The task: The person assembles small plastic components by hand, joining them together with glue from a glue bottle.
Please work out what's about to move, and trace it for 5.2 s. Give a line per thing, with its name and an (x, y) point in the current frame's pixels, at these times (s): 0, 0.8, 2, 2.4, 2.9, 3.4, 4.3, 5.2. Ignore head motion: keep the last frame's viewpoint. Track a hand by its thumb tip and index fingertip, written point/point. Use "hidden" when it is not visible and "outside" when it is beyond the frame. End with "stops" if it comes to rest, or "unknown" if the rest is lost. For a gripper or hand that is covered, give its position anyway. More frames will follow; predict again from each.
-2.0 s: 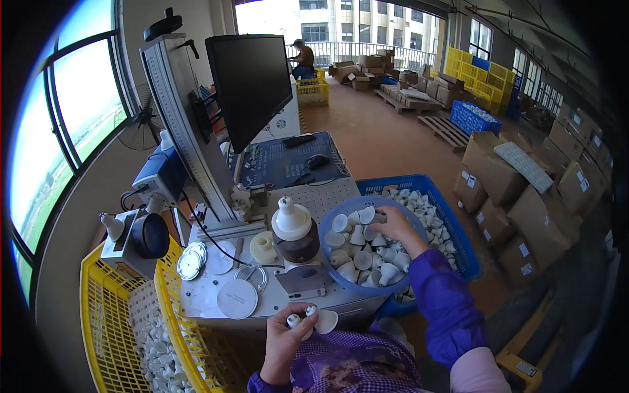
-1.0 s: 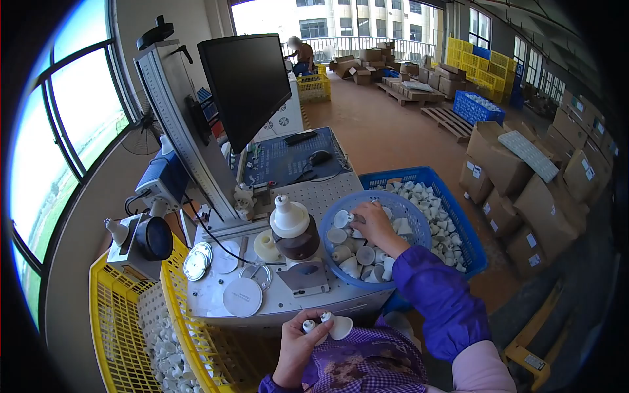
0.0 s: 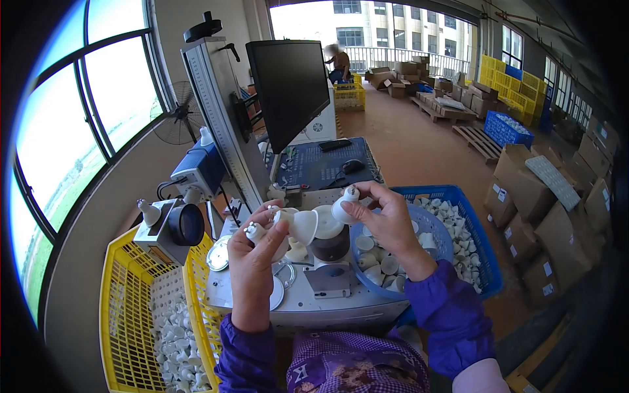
pair of white plastic lamp cups: (272, 236) (177, 324) hidden hidden hidden hidden hidden hidden
white plastic lamp cup: (298, 224) (183, 318) hidden hidden hidden hidden hidden hidden
white plastic lamp cup: (347, 206) (322, 215) (323, 214) (323, 214) (323, 214) (281, 234) (306, 290) (328, 320)
white plastic lamp cup: hidden hidden (421, 260) (420, 249) (401, 244) (330, 211) (324, 214) (324, 214)
left hand: (281, 224)/(281, 213) (173, 317)/(172, 319) (180, 314)/(172, 310) (174, 313)/(170, 310) (279, 248)/(267, 231) (277, 229)/(276, 220) (302, 285)/(301, 278) (326, 313)/(326, 309)
right hand: (345, 206)/(350, 192) (315, 215)/(326, 199) (418, 264)/(415, 251) (419, 250)/(416, 240) (401, 241)/(398, 233) (326, 209)/(332, 201) (343, 208)/(345, 195) (413, 249)/(422, 244)

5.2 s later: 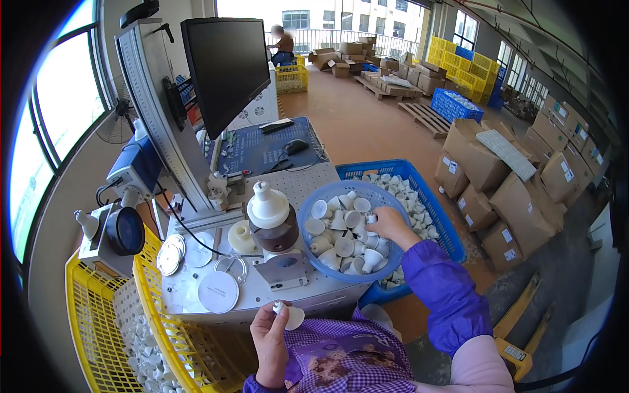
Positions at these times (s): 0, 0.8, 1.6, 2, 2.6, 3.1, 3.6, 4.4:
white plastic lamp cup: (289, 314) (296, 319) (217, 222) (220, 280) (241, 298) (289, 327) (292, 333) (300, 329)
white plastic lamp cup: (265, 200) (265, 200) (237, 207) (238, 264) (263, 286) (308, 319) (313, 325) (321, 318)
white plastic lamp cup: hidden (353, 242) (282, 190) (265, 202) stops
white plastic lamp cup: hidden hidden hidden hidden hidden (373, 263) (359, 243) (360, 248)
left hand: (285, 309)/(285, 304) (291, 311)/(291, 307) (241, 208)/(225, 196) (233, 264)/(223, 256) (260, 288)/(250, 279) (308, 318)/(301, 313) (311, 325)/(306, 320) (319, 320)/(312, 312)
right hand: (368, 227)/(377, 221) (355, 247)/(350, 235) (282, 188)/(289, 178) (254, 203)/(268, 188) (261, 204)/(267, 183) (379, 263)/(369, 254) (356, 248)/(351, 237) (358, 251)/(361, 236)

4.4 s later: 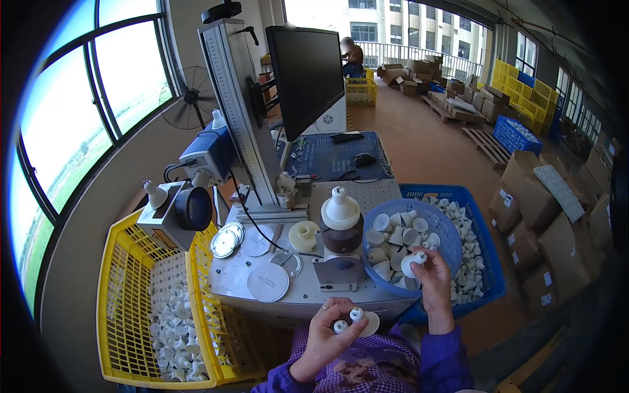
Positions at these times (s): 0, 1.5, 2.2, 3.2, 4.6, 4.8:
white plastic lamp cup: (342, 328) (285, 292) (283, 311) (262, 332) hidden hidden
white plastic lamp cup: (365, 321) (306, 273) (298, 296) (273, 313) hidden hidden
white plastic lamp cup: (340, 205) (309, 258) (306, 287) (279, 303) hidden hidden
white plastic lamp cup: (414, 263) (338, 205) (337, 206) (337, 206) (317, 209) (299, 245)
white plastic lamp cup: hidden hidden hidden (411, 246) (359, 202) (338, 202)
left hand: (365, 321)/(360, 313) (296, 272)/(296, 265) (291, 294)/(293, 284) (266, 316)/(263, 307) (321, 206)/(311, 194) (296, 240)/(291, 230)
right hand: (413, 264)/(417, 251) (334, 202)/(337, 192) (409, 208)/(409, 201) (409, 252)/(414, 243) (360, 201)/(363, 190) (335, 201)/(340, 188)

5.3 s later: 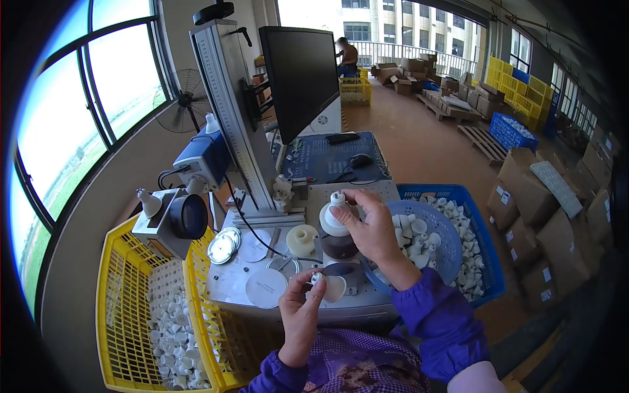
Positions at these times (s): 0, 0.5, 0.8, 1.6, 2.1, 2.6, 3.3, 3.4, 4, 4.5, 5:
white plastic lamp cup: (328, 286) (352, 306) (360, 314) (361, 325) (371, 333) (375, 339) (353, 336) (344, 323) (312, 203) (282, 278) (306, 294)
white plastic lamp cup: (336, 211) (337, 210) (337, 211) (338, 209) (338, 209) (338, 209) (338, 209) (338, 209) (335, 204) (304, 268) (330, 287)
white plastic lamp cup: hidden hidden hidden hidden (396, 239) (398, 240) (408, 263) (410, 263) (377, 213) (337, 211) (338, 210)
left hand: (322, 282)/(319, 271) (350, 301)/(349, 292) (358, 307)/(357, 298) (360, 318)/(361, 312) (370, 325)/(369, 319) (375, 330)/(378, 326) (371, 329)/(365, 332) (364, 317)/(358, 317) (334, 200)/(318, 188) (300, 265)/(292, 258) (325, 283)/(321, 278)
right hand: (331, 210)/(340, 193) (337, 209)/(338, 195) (335, 211)/(337, 194) (371, 195)/(366, 186) (395, 239)/(404, 239) (398, 239)/(399, 231) (404, 262)/(407, 251) (405, 261)/(409, 250) (378, 215)/(380, 200) (334, 210)/(337, 193) (340, 210)/(329, 197)

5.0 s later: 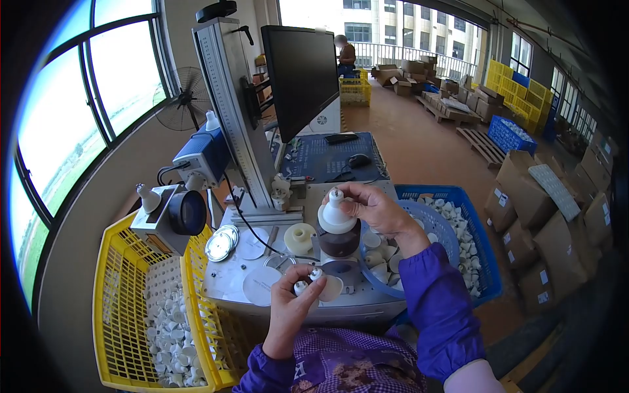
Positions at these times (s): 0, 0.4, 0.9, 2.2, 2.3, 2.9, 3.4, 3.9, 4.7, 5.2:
white plastic lamp cup: (304, 292) (311, 297) (316, 316) (338, 329) (338, 326) (331, 207) (223, 281) (178, 324) (172, 340) hidden
white plastic lamp cup: (327, 285) (333, 292) (334, 312) (361, 326) (360, 322) (354, 217) (248, 263) (187, 311) (180, 335) hidden
white plastic lamp cup: (336, 208) (336, 209) (335, 207) (335, 207) (335, 207) (344, 204) (247, 245) (189, 303) (180, 329) hidden
white plastic lamp cup: hidden hidden hidden (400, 263) (400, 264) (391, 219) (336, 209) stops
left hand: (323, 280)/(319, 275) (331, 287)/(327, 283) (333, 304)/(330, 301) (359, 321)/(354, 315) (358, 317)/(353, 310) (357, 204)/(344, 200) (237, 260)/(237, 252) (178, 309)/(179, 303) (171, 329)/(170, 329) (180, 326)/(172, 322)
right hand: (338, 207)/(328, 194) (337, 206)/(328, 196) (375, 243)/(369, 233) (401, 260)/(398, 250) (400, 262)/(398, 252) (390, 218)/(392, 205) (327, 206)/(336, 193) (328, 204)/(338, 193) (331, 207)/(333, 195) (395, 243)/(395, 232)

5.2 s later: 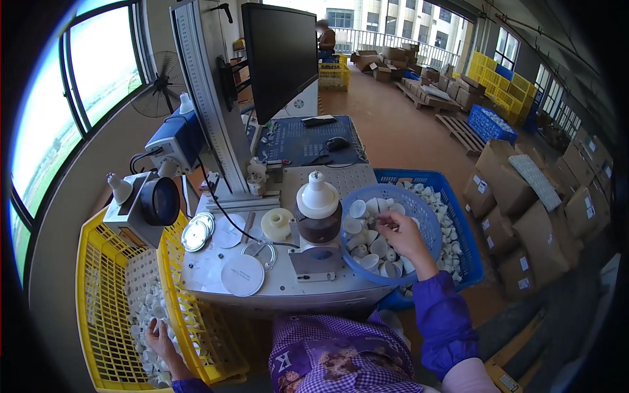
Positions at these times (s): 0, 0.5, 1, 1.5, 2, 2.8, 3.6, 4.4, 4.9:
white plastic lamp cup: (317, 191) (317, 191) (317, 191) (317, 191) (280, 211) (303, 271) (328, 306) (322, 314) (316, 320)
white plastic lamp cup: hidden hidden (364, 227) (381, 227) (328, 192) (316, 193) stops
white plastic lamp cup: hidden hidden hidden hidden hidden hidden (357, 212) (374, 236) (389, 241)
left hand: (161, 322)/(154, 319) (159, 322)/(151, 319) (153, 323)/(148, 318) (289, 233)/(277, 211) (280, 210)/(271, 197) (299, 269)/(295, 258) (330, 301)/(328, 291) (334, 307)/(331, 298) (337, 308)/(328, 310)
right hand: (377, 228)/(377, 217) (356, 238)/(349, 229) (370, 241)/(367, 226) (374, 230)/(375, 219) (328, 192)/(333, 176) (311, 190)/(317, 179) (361, 217)/(358, 199) (380, 245)/(380, 230) (382, 250)/(392, 237)

